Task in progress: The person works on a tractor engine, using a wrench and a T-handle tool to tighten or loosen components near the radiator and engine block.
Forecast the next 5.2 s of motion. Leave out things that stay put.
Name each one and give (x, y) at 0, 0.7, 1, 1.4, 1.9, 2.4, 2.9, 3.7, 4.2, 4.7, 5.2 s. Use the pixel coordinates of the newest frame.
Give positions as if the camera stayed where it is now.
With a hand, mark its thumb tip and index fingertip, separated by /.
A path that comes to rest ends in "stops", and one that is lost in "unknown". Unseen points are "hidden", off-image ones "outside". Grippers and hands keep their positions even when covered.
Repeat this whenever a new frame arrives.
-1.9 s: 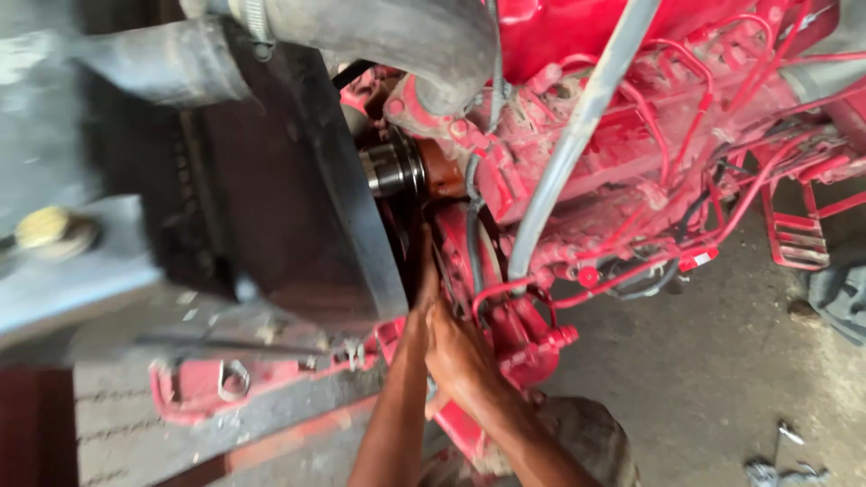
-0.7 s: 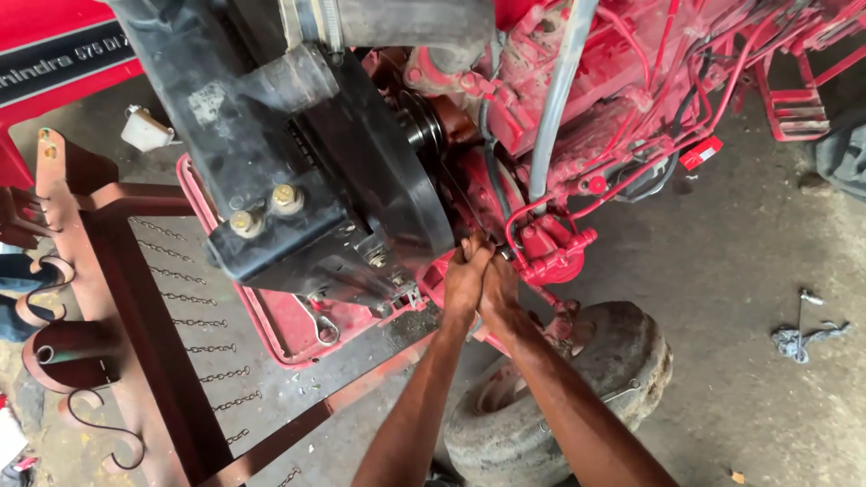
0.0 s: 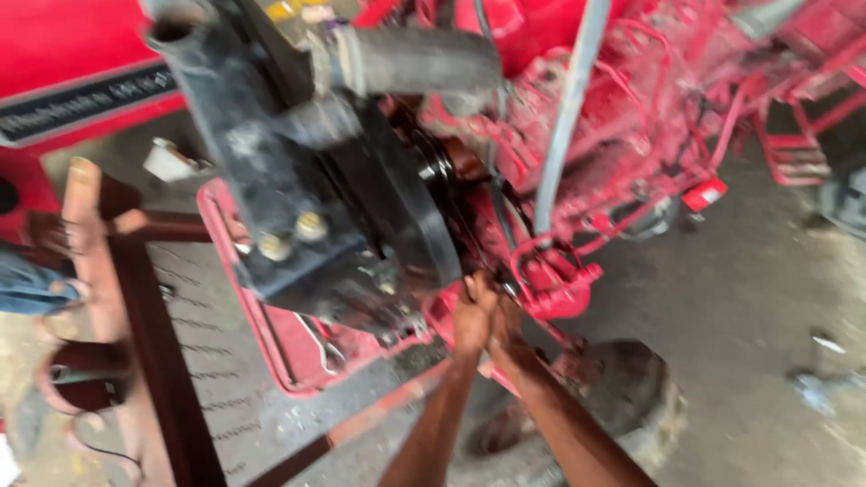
steel ring wrench: (483, 257) (475, 259) (478, 258) (461, 234) (450, 240) (454, 236) (456, 247) (464, 242) (457, 208) (459, 222) (456, 216)
left hand: (493, 288)/(491, 282) (460, 271)/(485, 263) (442, 233)/(466, 223) (448, 232)/(469, 228) (448, 236)/(467, 236) (447, 244)/(465, 249) (451, 246)/(462, 245) (464, 247)/(476, 244) (471, 237)/(482, 230) (473, 232)/(470, 220) (453, 237)/(462, 226)
right hand: (477, 286)/(486, 296) (474, 298)/(476, 286) (469, 288)/(467, 282) (460, 252)/(464, 234) (439, 244)/(448, 232) (450, 258)/(455, 240) (452, 271)/(453, 245) (459, 264)/(458, 246) (457, 229)/(451, 224) (451, 239)/(451, 239) (449, 252)/(452, 246)

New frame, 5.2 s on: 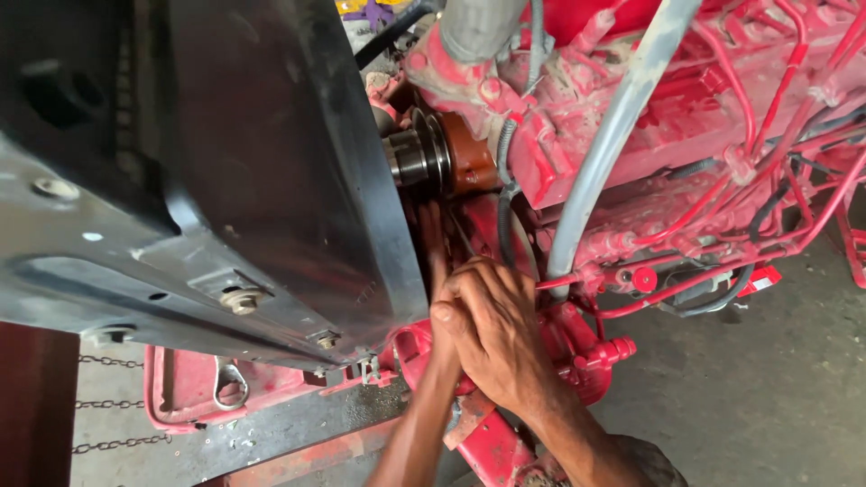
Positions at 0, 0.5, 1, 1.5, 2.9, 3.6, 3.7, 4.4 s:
steel ring wrench: (461, 243) (458, 246) (459, 247) (463, 253) (501, 268) (460, 161) (429, 144) (474, 196)
left hand: (452, 266)/(467, 252) (450, 298)/(471, 277) (446, 302)/(469, 277) (448, 310)/(473, 284) (449, 267)/(456, 258) (478, 238)/(441, 202) (476, 238)/(440, 203) (479, 242)/(456, 200)
right hand: (439, 307)/(446, 295) (443, 319)/(448, 291) (446, 321)/(449, 300) (446, 324)/(451, 301) (528, 293)/(530, 287) (431, 158)/(480, 142) (403, 159)/(452, 126) (453, 204)/(459, 183)

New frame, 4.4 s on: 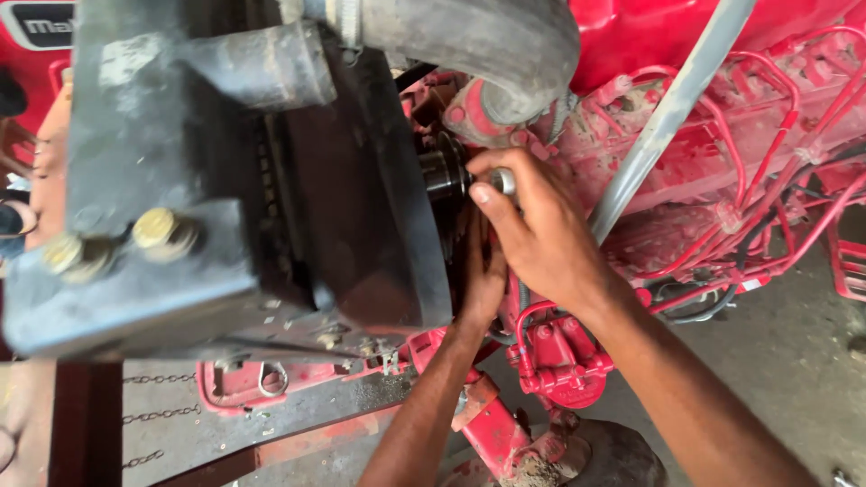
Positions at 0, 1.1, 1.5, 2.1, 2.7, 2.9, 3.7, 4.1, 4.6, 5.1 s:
steel ring wrench: (495, 189) (472, 241) (487, 169) (468, 140) (478, 186) (494, 171) (497, 224) (505, 236) (498, 237) (497, 235)
left hand: (499, 232)/(478, 197) (503, 238)/(475, 203) (507, 239)/(478, 206) (512, 242)/(490, 210) (516, 235)/(493, 196) (509, 244)/(484, 203) (503, 242)/(470, 212) (510, 235)/(471, 201) (502, 232)/(465, 193) (502, 243)/(468, 202)
right hand: (483, 189)/(486, 174) (467, 312)/(475, 323) (457, 144)/(469, 151) (446, 134)/(461, 115) (464, 181)/(467, 164) (479, 174)/(483, 143) (539, 235)/(517, 212) (561, 271)/(527, 232) (542, 299)/(525, 257) (501, 284)/(506, 288)

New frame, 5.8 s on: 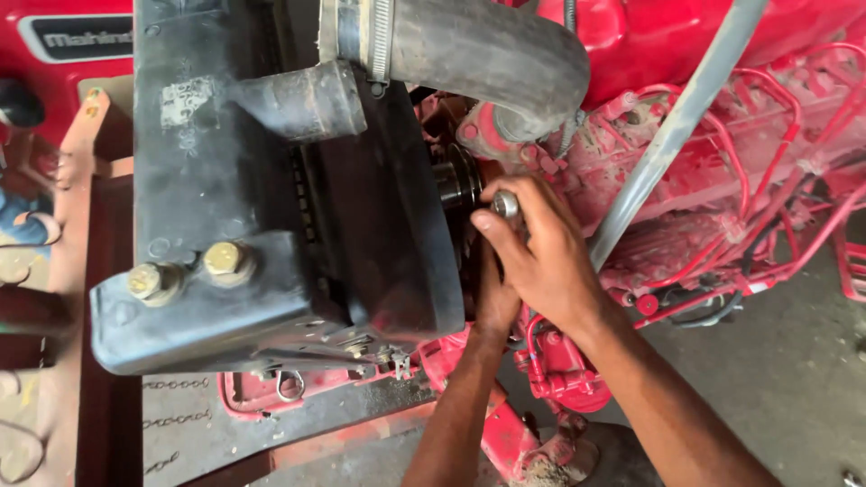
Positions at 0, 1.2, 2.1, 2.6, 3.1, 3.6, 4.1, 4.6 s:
steel ring wrench: (502, 210) (520, 212) (518, 238) (523, 240) (509, 181) (522, 244) (526, 221) (521, 237)
left hand: (525, 245)/(506, 215) (515, 232)/(489, 196) (530, 258)/(490, 210) (539, 263)/(493, 218) (526, 254)/(503, 217) (536, 259)/(530, 231) (531, 241)/(514, 216) (529, 249)/(492, 215)
right hand: (474, 209)/(486, 193) (592, 227)/(550, 184) (514, 263)/(525, 242) (519, 281)/(524, 261) (502, 183)/(502, 158) (506, 261)/(515, 229) (544, 232)/(528, 255) (536, 250)/(525, 274)

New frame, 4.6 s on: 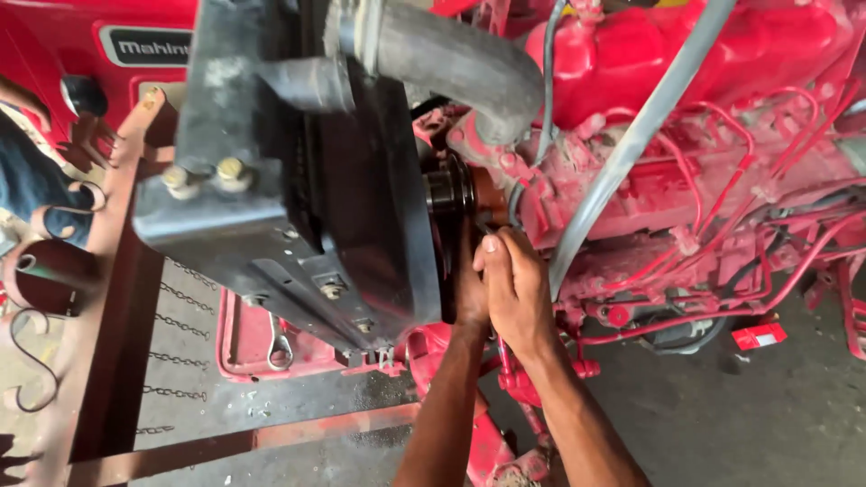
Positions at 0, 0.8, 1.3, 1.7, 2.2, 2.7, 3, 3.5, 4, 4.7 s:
steel ring wrench: (489, 234) (493, 235) (488, 237) (471, 251) (463, 220) (466, 266) (470, 269) (472, 282) stops
left hand: (501, 249)/(470, 217) (499, 253)/(473, 221) (475, 239)/(463, 220) (475, 259)/(468, 235) (482, 245)/(485, 230) (474, 275)/(487, 265) (470, 263)/(482, 254) (477, 313)/(490, 311) (445, 342)/(462, 334) (507, 334)/(506, 314)
right hand: (491, 240)/(484, 263) (484, 249)/(498, 261) (503, 240)/(515, 260) (451, 262)/(464, 271) (445, 203)/(460, 220) (442, 292)/(443, 286) (451, 307)/(444, 295) (440, 321)/(443, 325) (445, 324)/(450, 323) (472, 321)/(461, 320)

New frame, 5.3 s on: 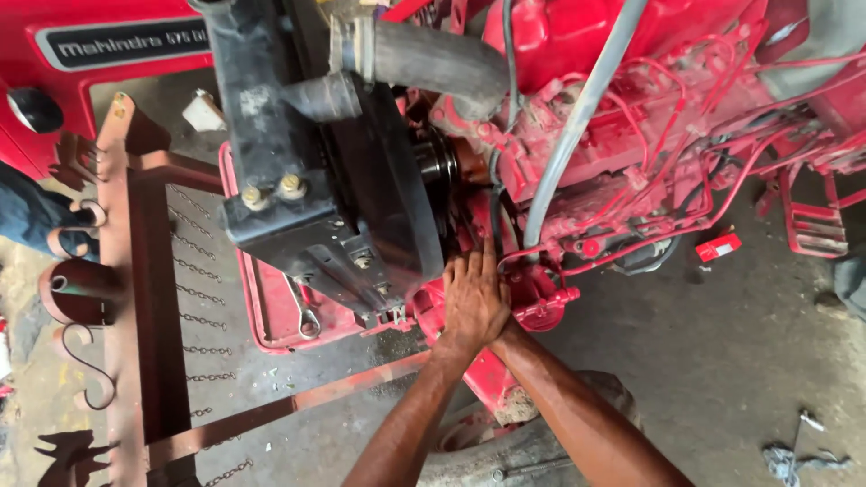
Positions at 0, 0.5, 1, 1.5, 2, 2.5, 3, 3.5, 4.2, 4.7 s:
steel ring wrench: (468, 238) (470, 244) (468, 272) (465, 249) (456, 276) (499, 353) (418, 467) outside outside hidden
left hand: (504, 285)/(488, 239) (506, 294)/(483, 238) (503, 319)/(484, 269) (447, 344)/(452, 326) (453, 354)/(461, 340) (470, 395)/(472, 379) (452, 480)/(453, 470) outside outside outside
right hand: (477, 277)/(470, 254) (490, 282)/(480, 242) (485, 298)/(483, 257) (464, 276)/(471, 274) (449, 304)/(456, 303) (552, 391)/(532, 370) (489, 476)/(484, 485) outside outside outside

